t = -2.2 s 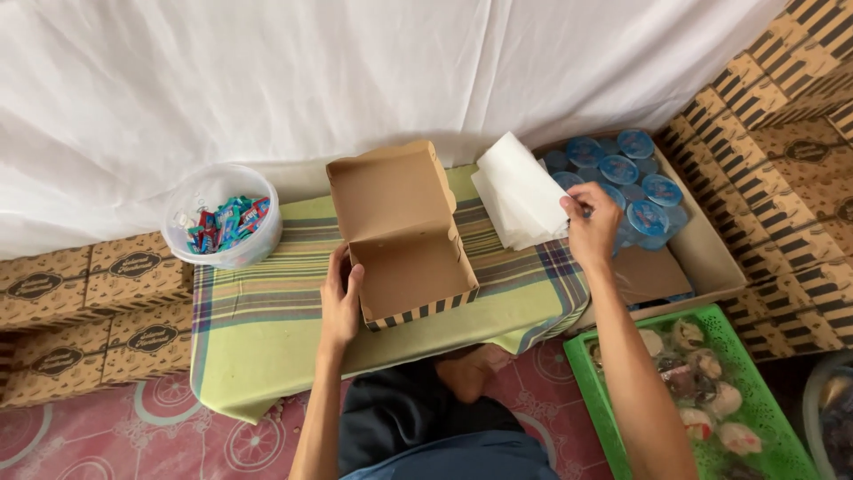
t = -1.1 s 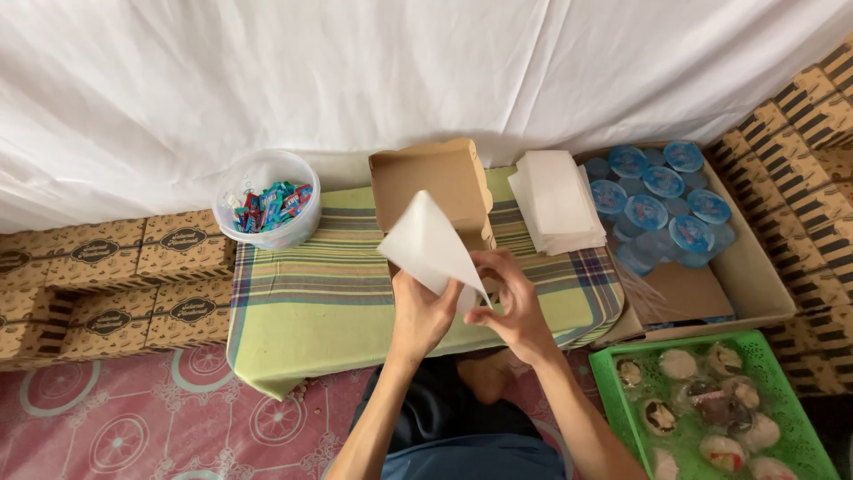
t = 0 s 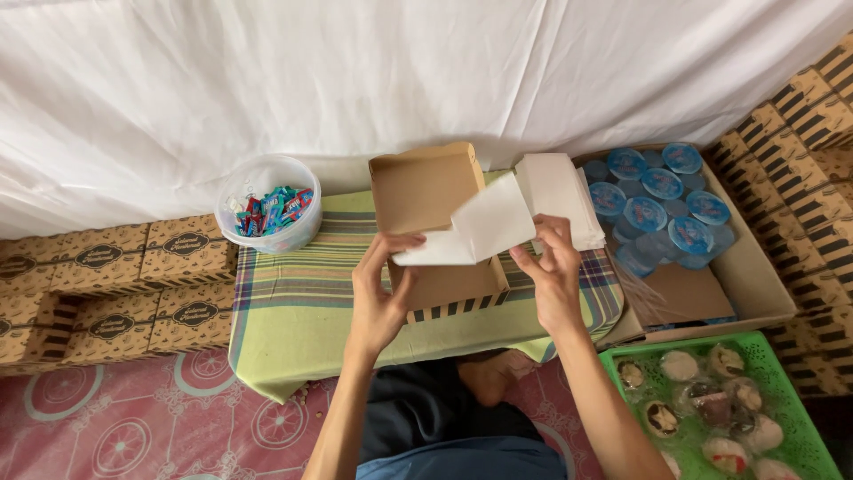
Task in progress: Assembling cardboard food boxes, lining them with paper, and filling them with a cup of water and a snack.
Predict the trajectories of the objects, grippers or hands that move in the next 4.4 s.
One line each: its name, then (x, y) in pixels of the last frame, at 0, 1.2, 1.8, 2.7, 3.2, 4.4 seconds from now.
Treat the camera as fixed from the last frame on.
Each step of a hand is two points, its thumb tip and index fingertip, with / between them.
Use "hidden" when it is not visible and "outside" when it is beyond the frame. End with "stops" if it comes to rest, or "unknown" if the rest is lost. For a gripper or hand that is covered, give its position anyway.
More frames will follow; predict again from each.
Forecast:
white paper napkin: (473, 233) (509, 275) (613, 286) (608, 290) (546, 277) (443, 255)
left hand: (416, 262)/(426, 249) (513, 314)/(533, 286) (469, 295)/(467, 272) (479, 302)/(493, 291) (479, 310)/(495, 274) (423, 290)/(443, 262)
right hand: (509, 243)/(515, 233) (556, 304)/(540, 284) (652, 297)/(651, 284) (662, 259)/(653, 245) (620, 258)/(626, 243) (468, 221)/(451, 221)

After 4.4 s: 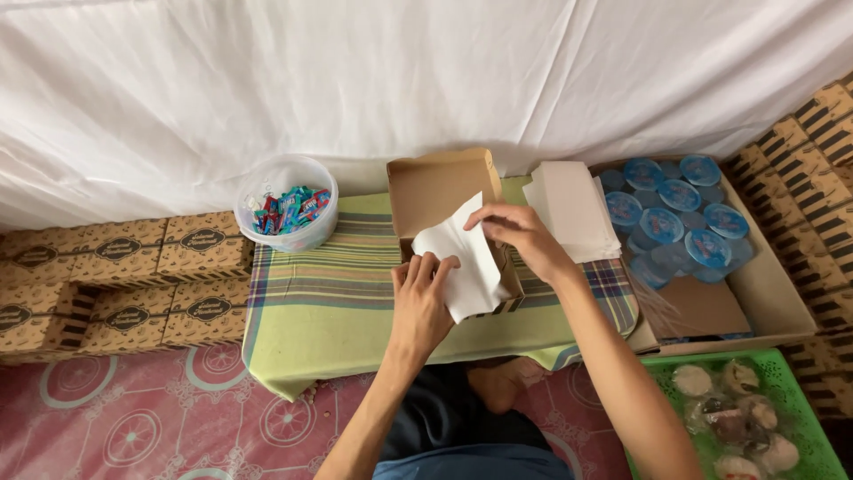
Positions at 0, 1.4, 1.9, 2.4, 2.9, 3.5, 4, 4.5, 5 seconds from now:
white paper napkin: (460, 259) (462, 248) (449, 280) (447, 279) (449, 274) (446, 270) stops
left hand: (438, 293)/(460, 266) (443, 312)/(409, 273) (436, 312)/(391, 264) (438, 313)/(424, 298) (438, 314)/(415, 300) (436, 313)/(408, 305) stops
right hand: (485, 226)/(468, 226) (493, 255)/(471, 191) (477, 271)/(442, 242) (456, 253)/(465, 251) (464, 244)/(475, 239) (463, 247)/(466, 230) (433, 301)/(425, 272) (438, 287)/(434, 261) (433, 282)/(419, 256)

